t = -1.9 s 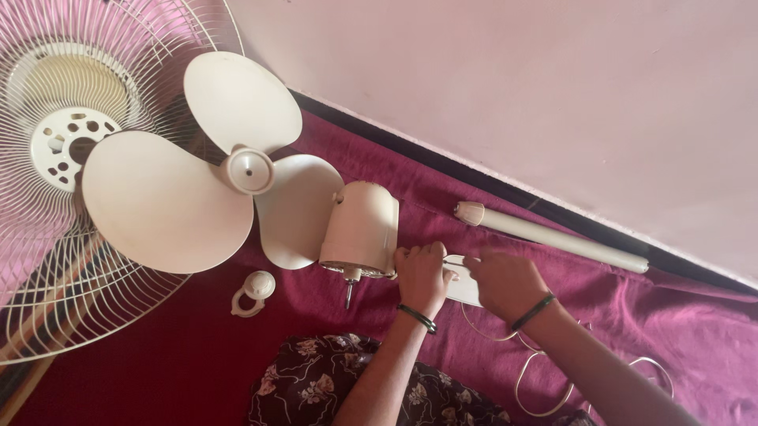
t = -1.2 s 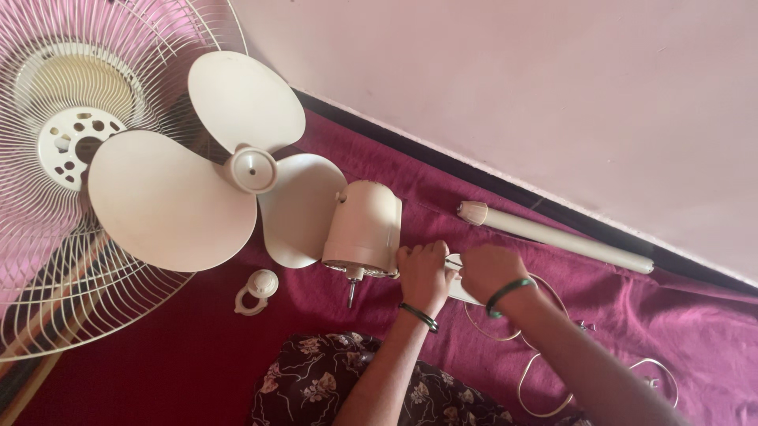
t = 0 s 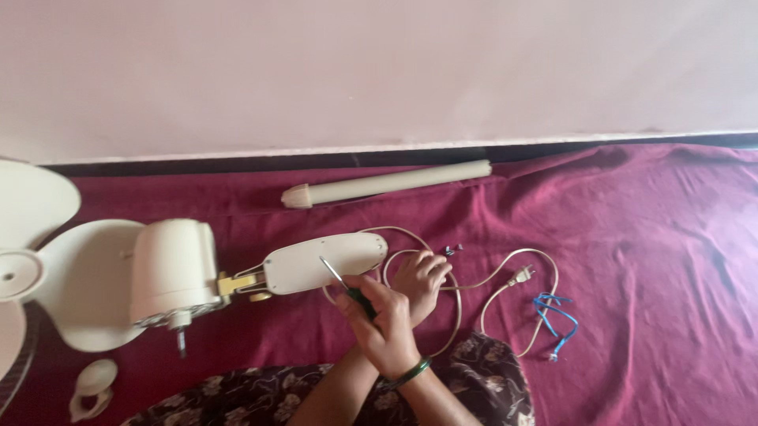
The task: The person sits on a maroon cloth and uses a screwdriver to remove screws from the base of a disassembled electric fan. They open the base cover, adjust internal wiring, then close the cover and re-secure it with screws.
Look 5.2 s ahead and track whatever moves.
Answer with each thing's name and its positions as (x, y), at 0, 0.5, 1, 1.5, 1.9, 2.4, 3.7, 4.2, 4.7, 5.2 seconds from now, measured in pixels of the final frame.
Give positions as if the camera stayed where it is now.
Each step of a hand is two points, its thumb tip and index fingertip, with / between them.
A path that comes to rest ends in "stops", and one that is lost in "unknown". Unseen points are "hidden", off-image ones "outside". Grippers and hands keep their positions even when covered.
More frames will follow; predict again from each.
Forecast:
green-handled screwdriver: (352, 292) (374, 273) (377, 261) (339, 280) stops
left hand: (442, 275)/(445, 263) (453, 250)/(457, 244) (367, 303)/(358, 301) (247, 296)/(246, 290) (250, 296)/(249, 288) (250, 300)/(251, 286) (251, 301)/(254, 291) (260, 303)/(257, 296) (255, 305)/(258, 292) (255, 298)/(259, 290)
right hand: (342, 298)/(338, 279) (366, 276)/(357, 262) (372, 266)/(363, 246) (336, 288)/(330, 268) (332, 287)/(325, 268) stops

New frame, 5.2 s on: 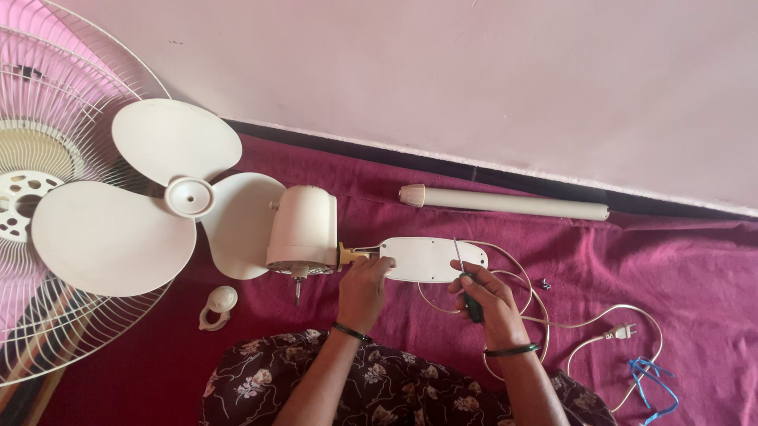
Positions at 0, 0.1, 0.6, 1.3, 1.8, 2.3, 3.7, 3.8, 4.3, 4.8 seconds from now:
green-handled screwdriver: (465, 277) (465, 276) (464, 278) (465, 279) (465, 279) (463, 282) (416, 277) stops
left hand: (386, 270)/(391, 264) (389, 273)/(394, 264) (386, 269)/(393, 263) (391, 272)/(399, 264) (385, 269)/(394, 264) (390, 268)/(392, 259) (388, 267)/(392, 245) (389, 269)/(393, 247) (387, 269)/(396, 252) (396, 273)/(397, 259)
right hand: (466, 280)/(455, 265) (466, 279)/(456, 264) (468, 279)/(456, 265) (469, 278)/(457, 267) (472, 277)/(457, 266) (471, 277)/(452, 267) (419, 283)/(415, 273) (419, 283)/(413, 273) (422, 286)/(414, 275) (414, 277)/(422, 283)

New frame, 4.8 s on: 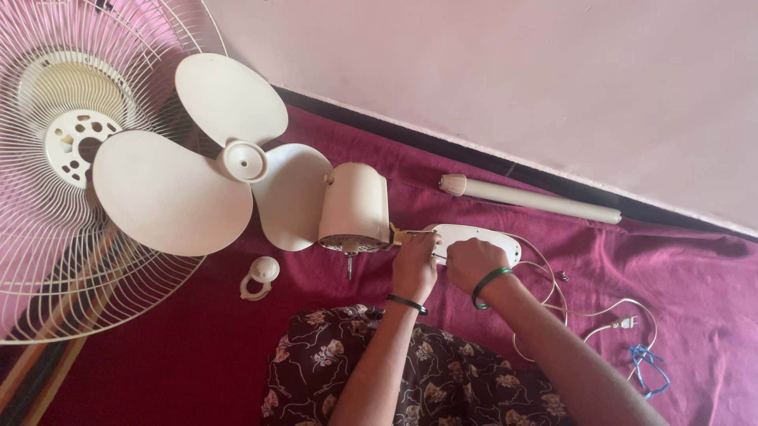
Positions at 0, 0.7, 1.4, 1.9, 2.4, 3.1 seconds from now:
right hand: (453, 259)/(456, 265) (451, 261)/(461, 264) (449, 258)/(460, 253) (455, 262)/(466, 259) (452, 265)/(468, 260) (454, 264)/(475, 254)

